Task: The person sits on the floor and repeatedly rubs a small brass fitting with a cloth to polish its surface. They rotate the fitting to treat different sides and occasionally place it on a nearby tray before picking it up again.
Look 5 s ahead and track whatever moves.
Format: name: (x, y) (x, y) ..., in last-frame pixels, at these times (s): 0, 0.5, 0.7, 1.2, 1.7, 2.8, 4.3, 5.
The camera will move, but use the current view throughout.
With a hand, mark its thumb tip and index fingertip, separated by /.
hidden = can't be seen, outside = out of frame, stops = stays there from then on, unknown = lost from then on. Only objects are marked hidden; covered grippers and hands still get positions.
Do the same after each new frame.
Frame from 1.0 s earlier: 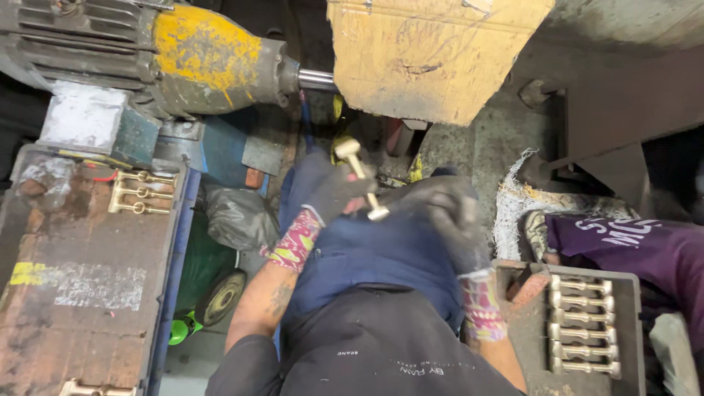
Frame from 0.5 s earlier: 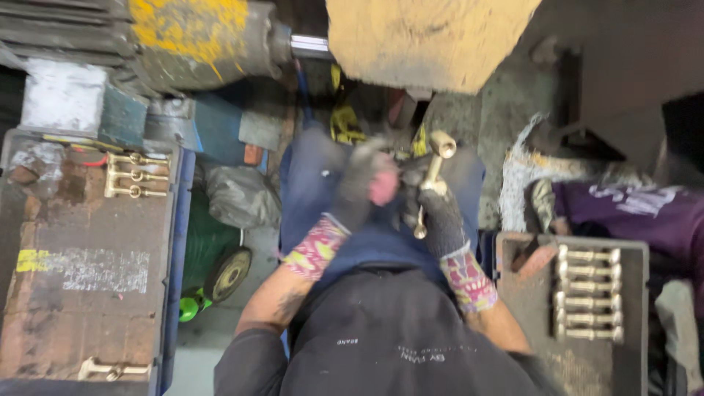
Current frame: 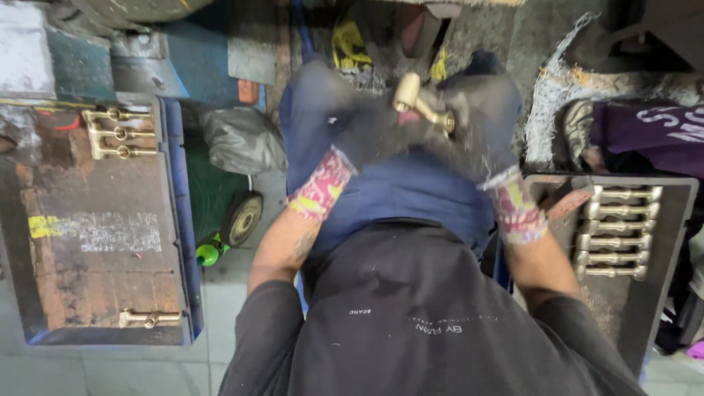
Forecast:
brass fitting with T-shaped ends: (425, 108) (411, 69) (410, 70) (425, 73) (406, 65) (421, 74) (475, 144) (422, 95)
left hand: (426, 123)/(429, 98) (413, 81)/(409, 94) (414, 81)/(408, 94) (430, 88)/(421, 98) (413, 79)/(410, 87) (430, 83)/(424, 94) (470, 167)/(470, 123) (434, 87)/(423, 82)
right hand: (427, 136)/(439, 107) (418, 81)/(426, 72) (415, 84)/(427, 75) (427, 85)/(439, 78) (411, 79)/(425, 72) (422, 89)/(435, 76) (460, 155)/(483, 112) (413, 100)/(416, 91)

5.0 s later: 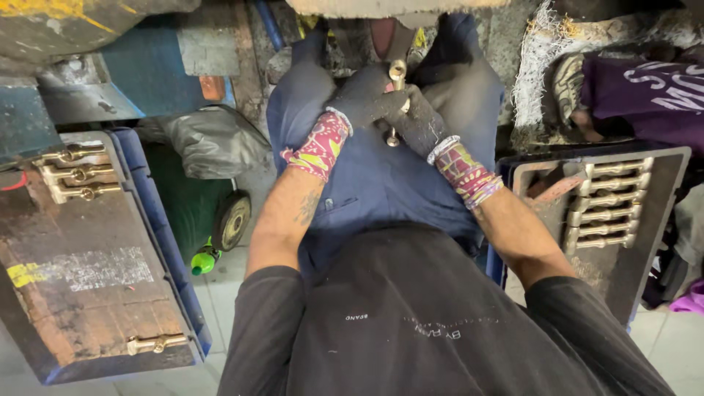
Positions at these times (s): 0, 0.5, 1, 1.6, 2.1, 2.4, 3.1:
brass fitting with T-shaped ends: (396, 103) (390, 107) (437, 167) (374, 94) (376, 87) (380, 86) (374, 87)
left hand: (408, 96)/(396, 88) (403, 99)/(389, 89) (427, 210)/(424, 162) (365, 121)/(357, 98) (362, 106)/(361, 90) (363, 107)/(365, 87) (355, 113)/(360, 86)
right hand: (387, 111)/(390, 98) (380, 115)/(381, 105) (424, 159)/(448, 123) (364, 114)/(366, 100) (364, 104)/(370, 94) (366, 103)/(371, 83) (360, 102)/(362, 89)

